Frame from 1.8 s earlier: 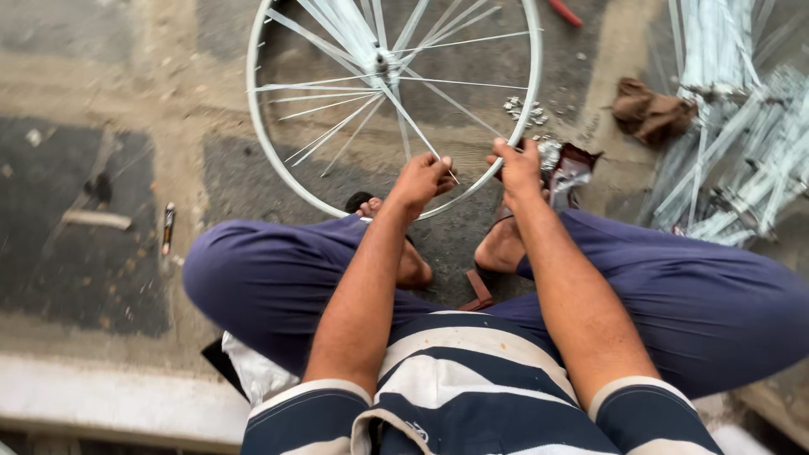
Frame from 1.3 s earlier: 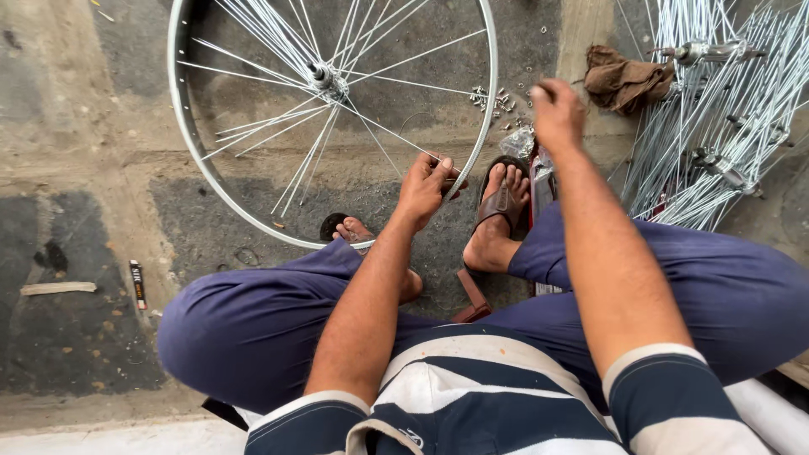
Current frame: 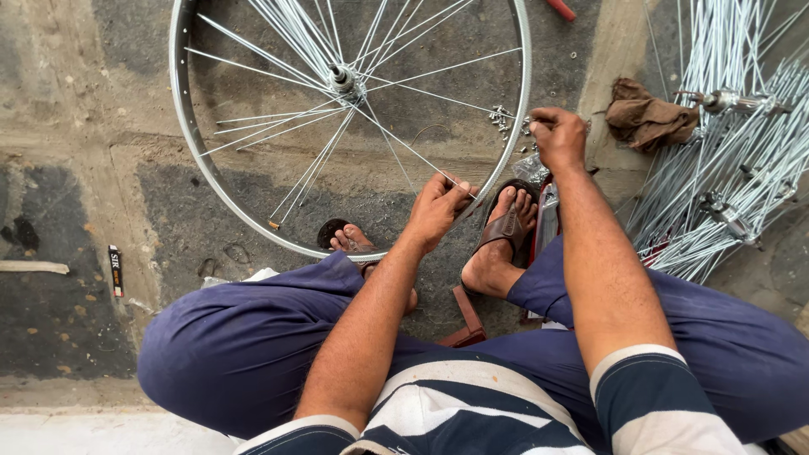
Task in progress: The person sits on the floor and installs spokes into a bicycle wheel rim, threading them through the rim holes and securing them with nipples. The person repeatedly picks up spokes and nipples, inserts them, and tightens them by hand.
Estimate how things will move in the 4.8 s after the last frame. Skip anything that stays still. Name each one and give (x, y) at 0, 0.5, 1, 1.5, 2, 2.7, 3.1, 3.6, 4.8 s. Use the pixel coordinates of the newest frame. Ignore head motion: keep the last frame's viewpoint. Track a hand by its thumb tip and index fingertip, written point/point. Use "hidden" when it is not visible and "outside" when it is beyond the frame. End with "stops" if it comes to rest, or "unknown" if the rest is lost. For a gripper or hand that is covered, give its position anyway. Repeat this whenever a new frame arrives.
silver spoked bicycle wheel: (348, 83) (345, 84) (340, 83) (348, 79) (357, 95) (358, 97) (347, 96) stops
left hand: (464, 182)/(464, 186) (462, 184)/(461, 188) (465, 179)/(463, 184) (474, 173)/(470, 177) (477, 167)/(475, 170) (483, 165)/(486, 174) (479, 176)/(485, 191) stops
right hand: (535, 124)/(536, 115) (542, 107)/(531, 119) (540, 114)/(544, 111) (558, 151)/(562, 145) (505, 207)/(504, 199) (506, 206)/(512, 193) (502, 202)/(516, 190) stops

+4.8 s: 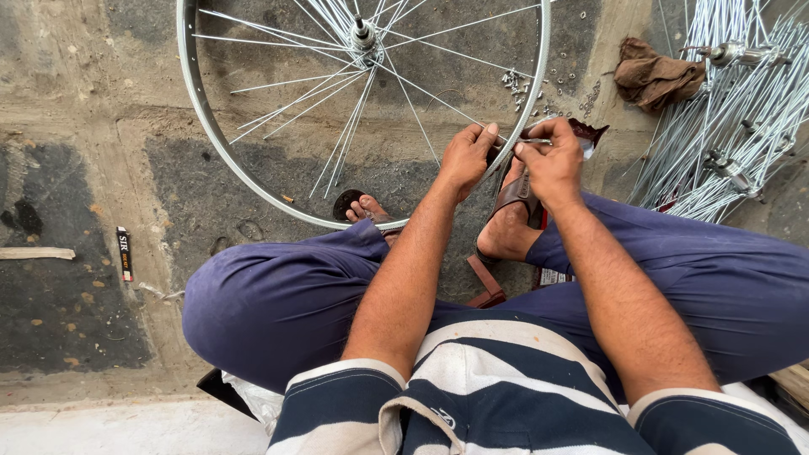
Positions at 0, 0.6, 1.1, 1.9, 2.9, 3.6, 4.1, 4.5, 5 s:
left hand: (495, 125)/(499, 145) (493, 128)/(499, 137) (494, 127)/(497, 136) (488, 124)/(492, 135) (492, 122)/(500, 134) (499, 130)/(502, 131) (501, 141)/(496, 140) stops
right hand: (519, 145)/(532, 134) (516, 138)/(524, 131) (517, 137)/(527, 134) (519, 133)/(523, 131) (513, 144)/(519, 134) (516, 141)/(516, 134) (567, 114)/(570, 107) (562, 140)/(560, 127) (561, 125)/(562, 125)

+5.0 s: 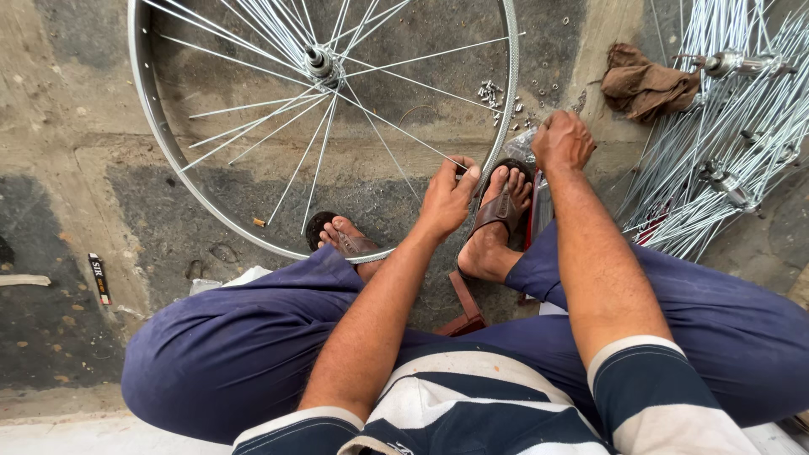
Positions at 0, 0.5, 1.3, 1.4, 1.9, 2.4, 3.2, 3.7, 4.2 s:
silver spoked bicycle wheel: (324, 68) (325, 70) (323, 66) (324, 66) (324, 67) (320, 60) (328, 57) (330, 55) (334, 42)
left hand: (475, 168)/(467, 166) (473, 168)/(464, 170) (473, 163)/(466, 166) (474, 160)/(463, 169) (473, 161)/(462, 169) (473, 157)/(464, 165) (476, 149)/(468, 156) (470, 148)/(470, 150) (467, 152)/(459, 137)
right hand: (549, 133)/(550, 133) (541, 136)/(549, 118) (546, 98)/(538, 97) (537, 96)/(531, 95) (535, 89)/(526, 106) (544, 80)/(545, 78) (564, 146)/(568, 130) (552, 133)/(553, 112) (519, 125)/(518, 115)

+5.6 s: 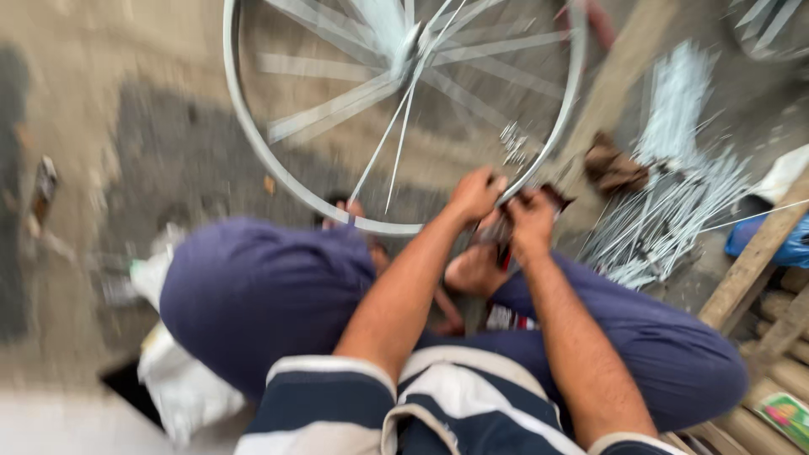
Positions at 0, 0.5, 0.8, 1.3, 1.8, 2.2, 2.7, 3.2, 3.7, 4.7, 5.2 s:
silver spoked bicycle wheel: (407, 61) (417, 59) (413, 66) (425, 72) (419, 74) (425, 75) (427, 76) (416, 76) (415, 74) (403, 78) (413, 78)
left hand: (502, 180)/(492, 181) (504, 175)/(494, 182) (499, 180)/(482, 186) (502, 199)/(497, 203) (498, 203)/(490, 206) (505, 208)/(497, 213) (506, 211)/(501, 213) (499, 208)/(491, 212) (500, 212)/(492, 215) (491, 209)/(472, 210) (494, 211)/(483, 208)
right hand: (509, 199)/(516, 191) (506, 193)/(506, 184) (497, 199)/(502, 189) (537, 208)/(541, 197) (539, 230)/(544, 227) (546, 206)/(551, 204) (538, 184)/(538, 180) (537, 178)/(543, 172) (530, 170)/(525, 167) (521, 157)/(520, 164) (520, 161)/(526, 164)

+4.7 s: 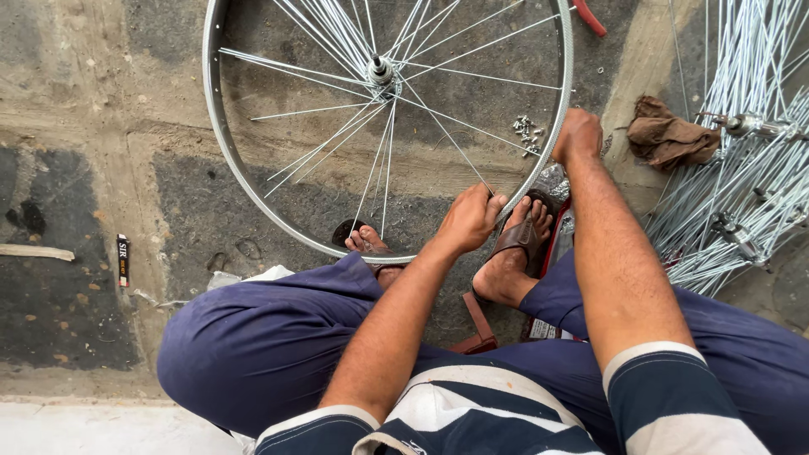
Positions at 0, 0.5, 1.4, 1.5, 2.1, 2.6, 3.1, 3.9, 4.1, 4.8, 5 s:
silver spoked bicycle wheel: (386, 80) (397, 76) (385, 73) (385, 73) (382, 77) (391, 69) (374, 73) (411, 64) (414, 63) (402, 72) (399, 67)
left hand: (503, 194)/(486, 198) (505, 197)/(498, 194) (503, 181)/(489, 188) (502, 186)/(495, 186) (499, 189)/(494, 188) (493, 176)/(481, 178) (417, 137)/(398, 122) (457, 63)/(425, 10) (439, 107)/(451, 84) (461, 105)/(443, 98) (438, 104)/(428, 97)
right hand: (552, 122)/(553, 130) (552, 126)/(560, 128) (606, 209)/(608, 211) (590, 207)/(595, 206) (560, 179)/(561, 170) (533, 170)/(537, 156) (523, 170)/(528, 156) (556, 158)/(559, 148) (562, 152)/(567, 143) (554, 160)/(557, 152) (553, 154)/(557, 145)

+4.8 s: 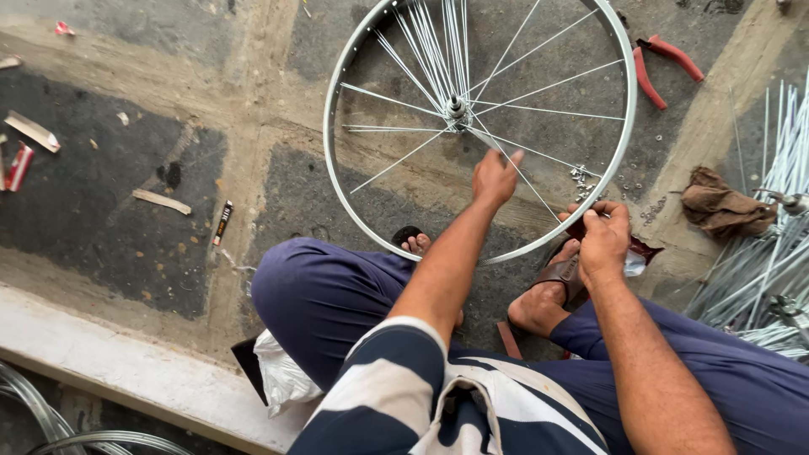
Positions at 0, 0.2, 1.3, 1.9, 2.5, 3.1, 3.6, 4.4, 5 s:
silver spoked bicycle wheel: (474, 119) (472, 115) (463, 118) (463, 124) (478, 136) (456, 125) (459, 127) (452, 130) (454, 124)
left hand: (517, 156)/(503, 149) (498, 150)/(491, 144) (428, 118)/(425, 116) (420, 151)/(401, 145) (520, 230)/(512, 227) (540, 223)/(535, 228) (548, 217)/(546, 222) (541, 219)/(539, 227) (541, 220)/(540, 229)
right hand: (591, 213)/(595, 206) (591, 208)/(596, 202) (586, 208)/(589, 200) (590, 204)/(594, 197) (609, 207)/(615, 200) (564, 239)/(565, 230) (552, 249)/(554, 241) (550, 240)/(567, 236) (550, 241)/(567, 236)

